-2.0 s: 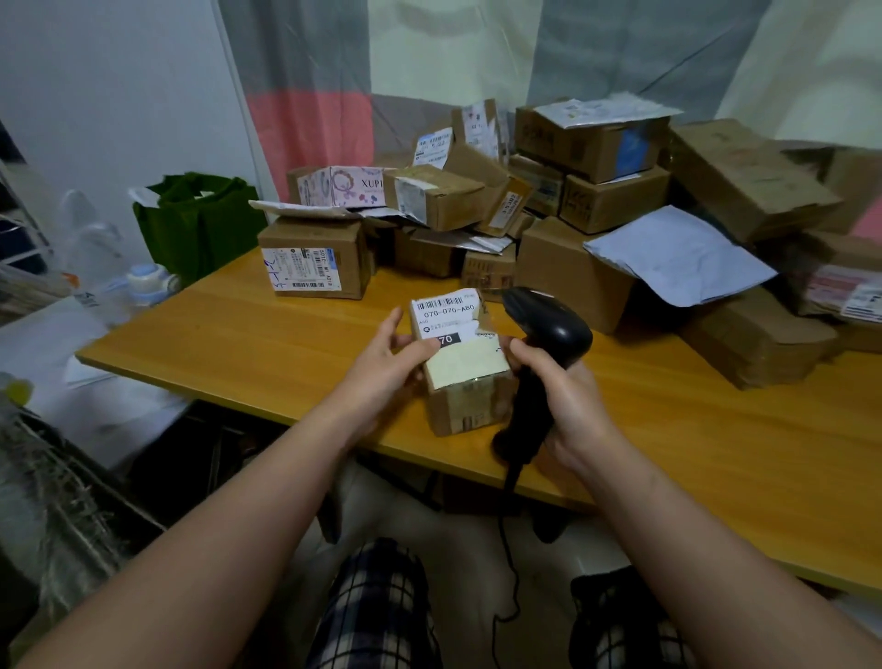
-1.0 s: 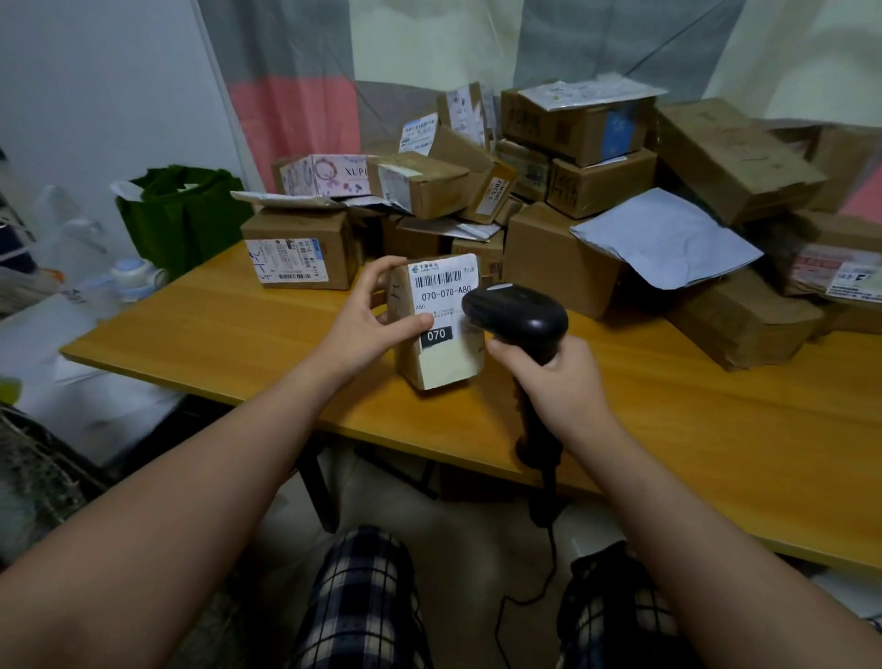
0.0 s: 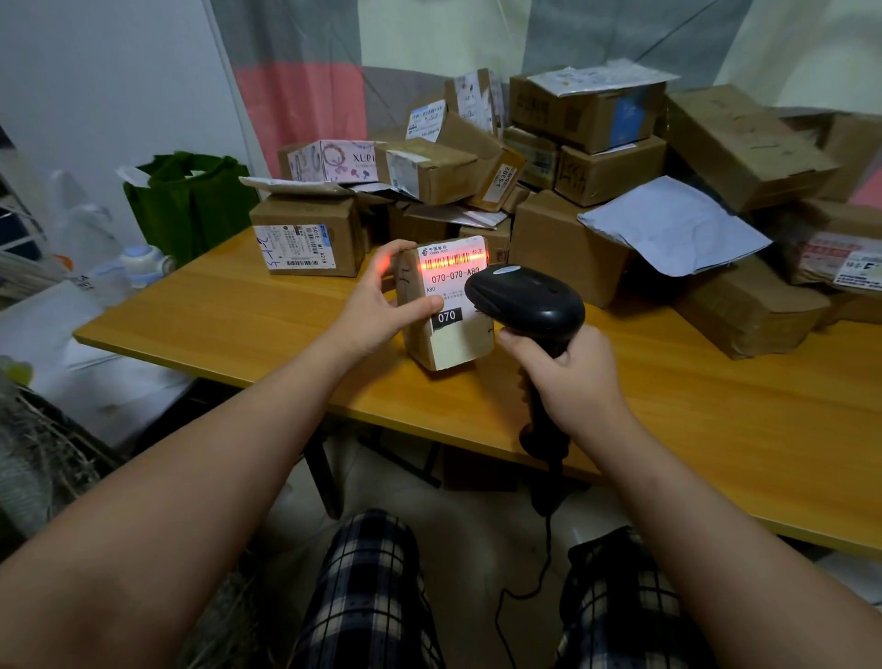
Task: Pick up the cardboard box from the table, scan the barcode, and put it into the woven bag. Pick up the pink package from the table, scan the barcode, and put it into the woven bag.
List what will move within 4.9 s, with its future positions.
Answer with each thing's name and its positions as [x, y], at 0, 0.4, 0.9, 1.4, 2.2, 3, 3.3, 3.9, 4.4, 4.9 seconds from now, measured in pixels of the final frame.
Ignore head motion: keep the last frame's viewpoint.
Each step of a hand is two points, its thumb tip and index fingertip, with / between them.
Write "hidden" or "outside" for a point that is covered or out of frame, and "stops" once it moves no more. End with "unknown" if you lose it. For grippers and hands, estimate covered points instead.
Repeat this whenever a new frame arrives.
black barcode scanner: [535, 335] [527, 338] [238, 483] [104, 558] [104, 549] [208, 458] [221, 454] [433, 262] [451, 153] [491, 166]
small cardboard box with 070 label: [445, 303] [442, 306] [106, 496] outside outside [100, 589] hidden hidden hidden hidden
pink patterned box: [333, 161] [333, 161] [333, 161] [333, 161] [333, 161] [333, 161] [333, 161] [333, 161] [333, 161] [353, 174]
left hand: [437, 299]/[413, 241] [435, 302]/[408, 245] [113, 494]/[3, 448] outside outside [95, 544]/[30, 551] [73, 483]/[53, 464] [330, 272]/[305, 226] [345, 195]/[341, 115] [347, 197]/[343, 139]
right hand: [497, 330]/[506, 339] [487, 340]/[493, 339] [207, 512]/[197, 490] [81, 590]/[81, 560] [56, 599]/[73, 554] [182, 499]/[201, 443] [187, 485]/[213, 437] [389, 264]/[402, 269] [419, 132]/[440, 141] [452, 173]/[462, 166]

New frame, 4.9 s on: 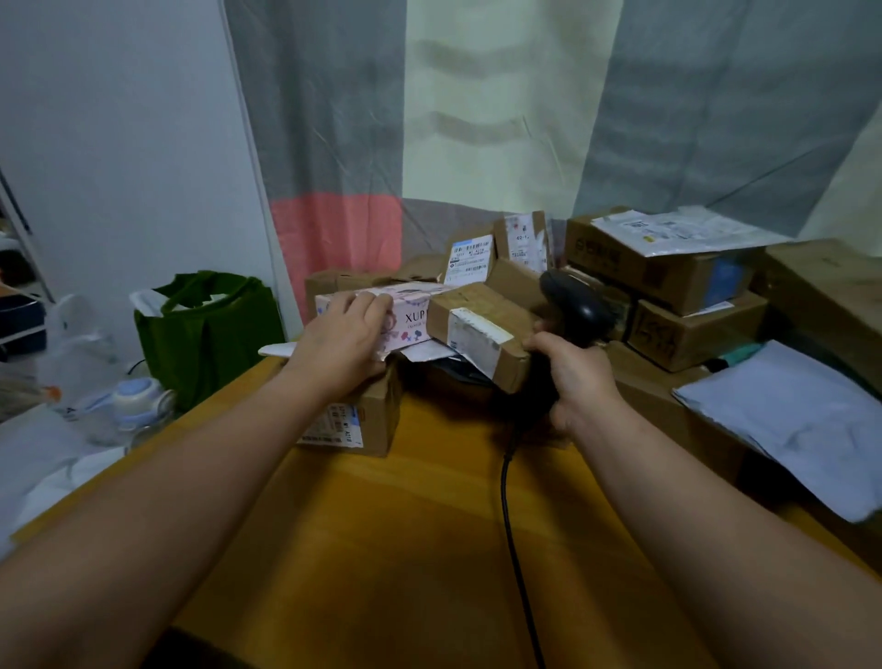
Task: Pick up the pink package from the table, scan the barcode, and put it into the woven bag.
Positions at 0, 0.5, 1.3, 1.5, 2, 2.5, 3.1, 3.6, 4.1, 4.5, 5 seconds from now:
black barcode scanner: [568, 335] [803, 497] outside outside outside outside outside outside outside outside outside
pink patterned box: [390, 316] [469, 390] [514, 503] [517, 500] [499, 447] [525, 488] [510, 503] [506, 496] [381, 560] outside outside
flat taped cardboard box: [482, 335] [628, 455] [725, 584] [749, 617] stops
white mailer with red logo: [287, 350] [367, 452] [448, 639] stops
cube-like cardboard box with scribbled label: [350, 411] [323, 437] [336, 468] stops
left hand: [385, 356]/[385, 292] [462, 519]/[488, 425] [559, 601]/[450, 494] [575, 617]/[432, 517] [481, 534]/[378, 429] [558, 618]/[440, 477] [509, 608]/[475, 546] [504, 595]/[452, 515] outside unknown
right hand: [519, 342]/[529, 330] [728, 493]/[731, 466] outside outside outside outside outside outside outside outside outside

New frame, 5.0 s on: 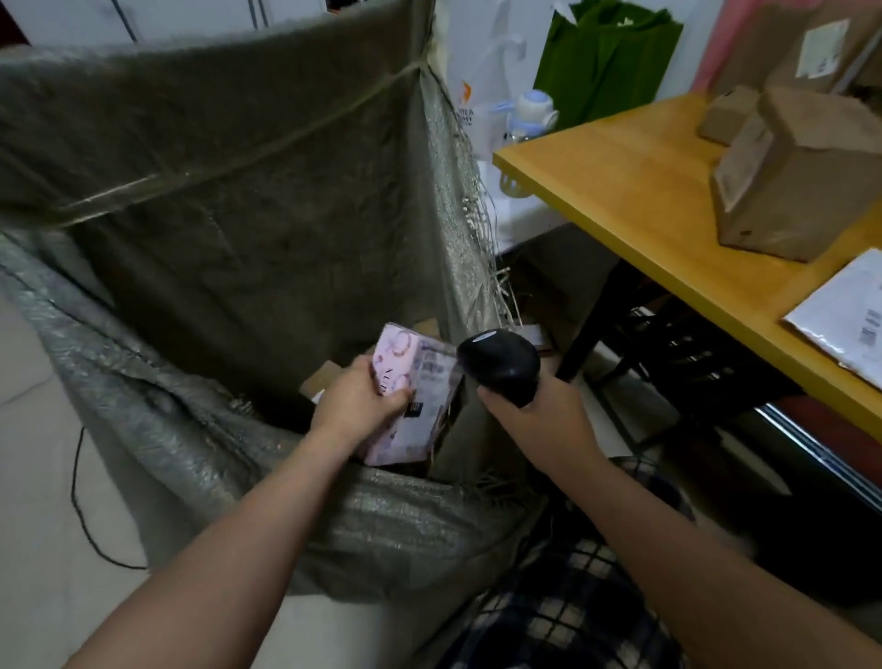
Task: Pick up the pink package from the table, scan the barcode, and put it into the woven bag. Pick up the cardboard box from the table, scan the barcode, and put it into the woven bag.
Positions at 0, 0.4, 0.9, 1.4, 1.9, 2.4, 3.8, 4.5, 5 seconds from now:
black barcode scanner: [506, 377] [540, 381] outside outside outside outside outside outside [593, 337]
flat taped cardboard box: outside outside outside outside outside outside outside outside [471, 259]
left hand: [410, 389]/[379, 367] [432, 394]/[414, 369] [817, 387]/[813, 332] outside outside outside outside outside [437, 309]/[411, 277]
right hand: [478, 387]/[505, 395] [512, 389]/[529, 398] outside outside outside outside outside outside [543, 354]/[558, 354]

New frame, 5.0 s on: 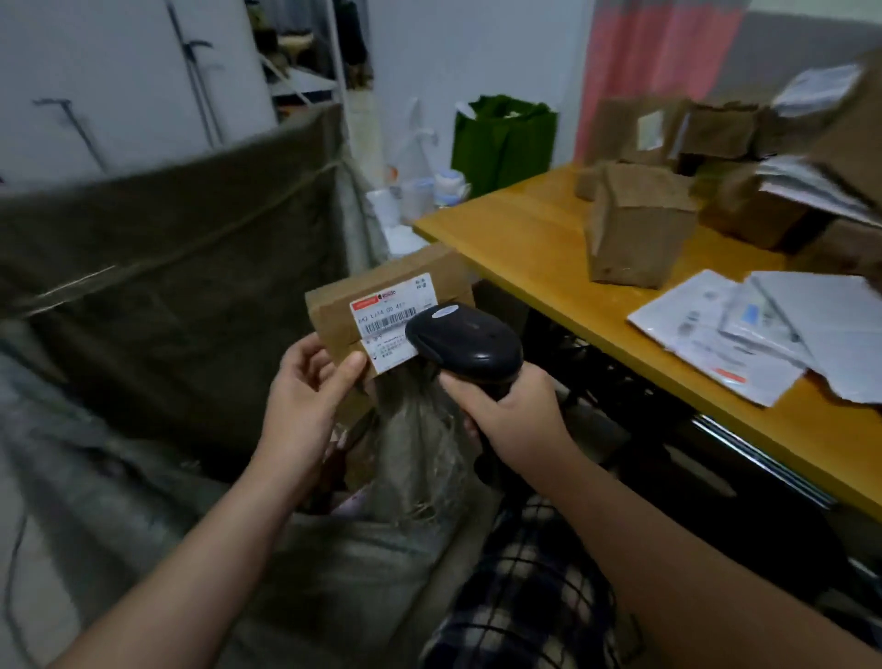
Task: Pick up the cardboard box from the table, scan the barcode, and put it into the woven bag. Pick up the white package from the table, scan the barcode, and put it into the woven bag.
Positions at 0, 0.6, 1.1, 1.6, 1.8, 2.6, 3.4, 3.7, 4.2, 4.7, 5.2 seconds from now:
black barcode scanner: [475, 363] [400, 413] [493, 392] outside outside outside outside outside outside outside [590, 378]
flat taped cardboard box: [389, 312] [336, 403] hidden hidden hidden hidden hidden hidden hidden hidden hidden
white mailer with 7501 label: [831, 328] [831, 328] [831, 328] [831, 328] [800, 330] [853, 280] [798, 327] [793, 334] [801, 334] [818, 340] [461, 315]
left hand: [356, 354]/[336, 331] [333, 420]/[298, 412] [411, 368]/[403, 343] [757, 369]/[741, 338] outside/[870, 313] [823, 264]/[847, 269] [837, 323]/[828, 314] [806, 355]/[791, 360] [800, 355]/[792, 360] [798, 357]/[791, 358] [436, 340]/[434, 337]
right hand: [441, 380]/[450, 379] [378, 424]/[396, 432] [465, 398]/[478, 409] [872, 423]/outside outside outside outside outside outside outside [544, 385]/[562, 362]

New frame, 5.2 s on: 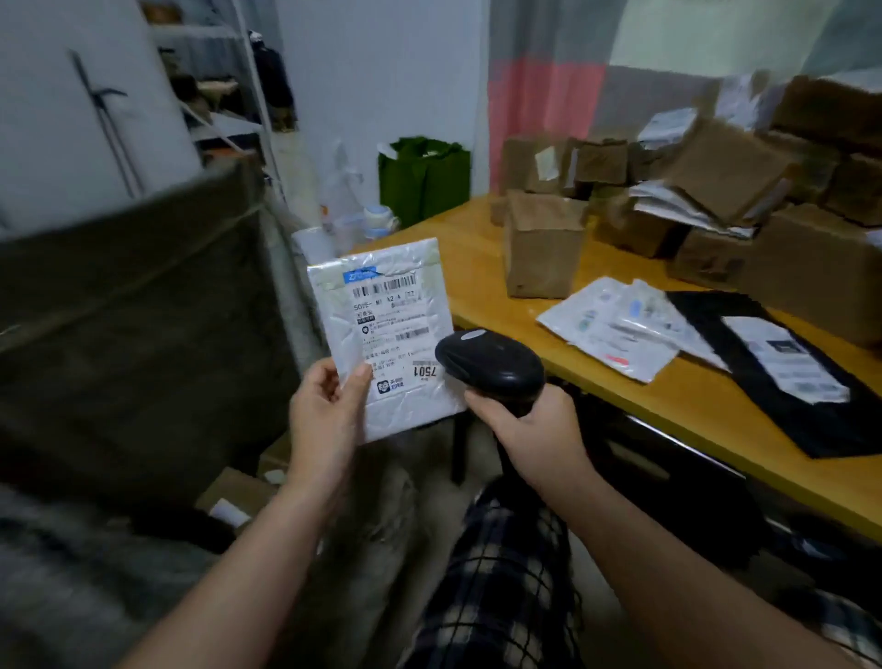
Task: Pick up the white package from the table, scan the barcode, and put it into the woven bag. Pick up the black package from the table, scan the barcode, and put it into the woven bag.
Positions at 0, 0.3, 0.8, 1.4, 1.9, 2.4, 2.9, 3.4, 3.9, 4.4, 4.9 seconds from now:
black barcode scanner: [500, 382] [362, 421] [361, 434] [587, 412] outside outside [779, 413] [743, 420] outside outside outside
white mailer with 7501 label: [387, 339] [222, 423] [296, 480] [291, 469] stops
black plastic mailer: [783, 366] [783, 366] [783, 366] [783, 366] [783, 366] [727, 379] [673, 383] [679, 388] [759, 320] [741, 332] [748, 335]
left hand: [365, 364]/[362, 362] [201, 442]/[196, 446] [285, 460]/[267, 463] [483, 397]/[477, 380] [752, 367]/[737, 331] [782, 493]/[795, 414] [595, 374]/[627, 361] [650, 395]/[645, 374] [806, 212]/[840, 185] [808, 220]/[868, 176] [762, 342]/[741, 336]
right hand: [463, 393]/[475, 370] [338, 442]/[352, 448] [343, 447]/[361, 458] [548, 404]/[560, 402] [846, 415]/[859, 411] outside [741, 427]/[769, 368] [721, 437]/[740, 420] outside [818, 278]/[849, 247] [854, 284]/outside

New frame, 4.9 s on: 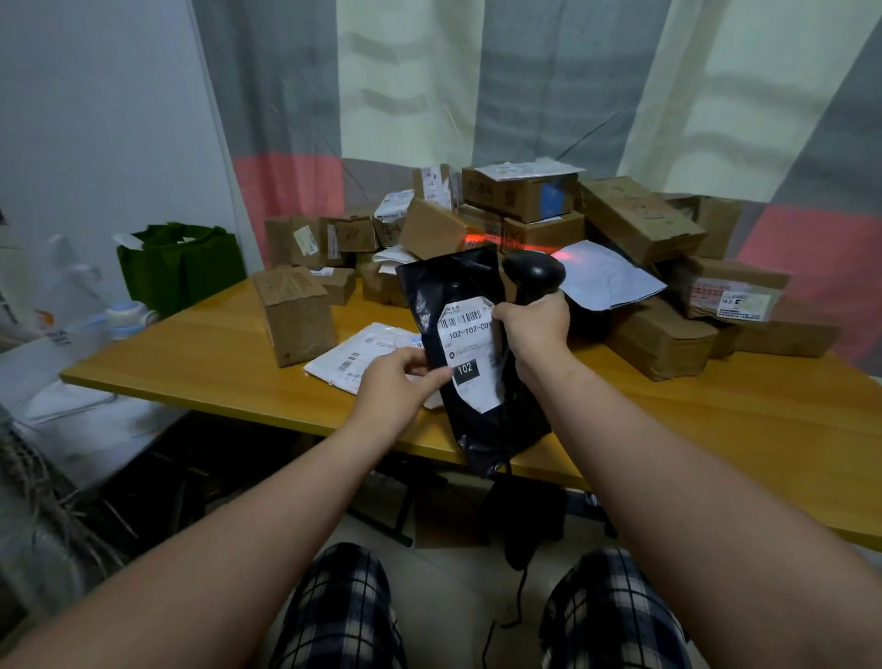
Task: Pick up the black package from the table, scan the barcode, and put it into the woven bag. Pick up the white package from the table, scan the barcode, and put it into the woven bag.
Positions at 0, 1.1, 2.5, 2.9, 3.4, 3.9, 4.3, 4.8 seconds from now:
black barcode scanner: [532, 292] [537, 374] [78, 619] outside [149, 595] [432, 437] [536, 408] [524, 412]
black plastic mailer: [475, 356] [456, 341] outside outside outside outside hidden hidden
white mailer with 503 label: [421, 362] [421, 362] [421, 362] [421, 362] [421, 362] [421, 362] [448, 364] [469, 409]
left hand: [449, 364]/[439, 363] [426, 343]/[419, 358] outside outside outside/[4, 650] [349, 441]/[349, 426] [467, 415]/[453, 387] [441, 438]/[441, 438]
right hand: [496, 309]/[513, 296] [509, 371]/[516, 399] [48, 653]/[78, 644] outside [123, 629]/[152, 613] [405, 447]/[416, 440] [505, 409]/[518, 404] [502, 432]/[504, 412]

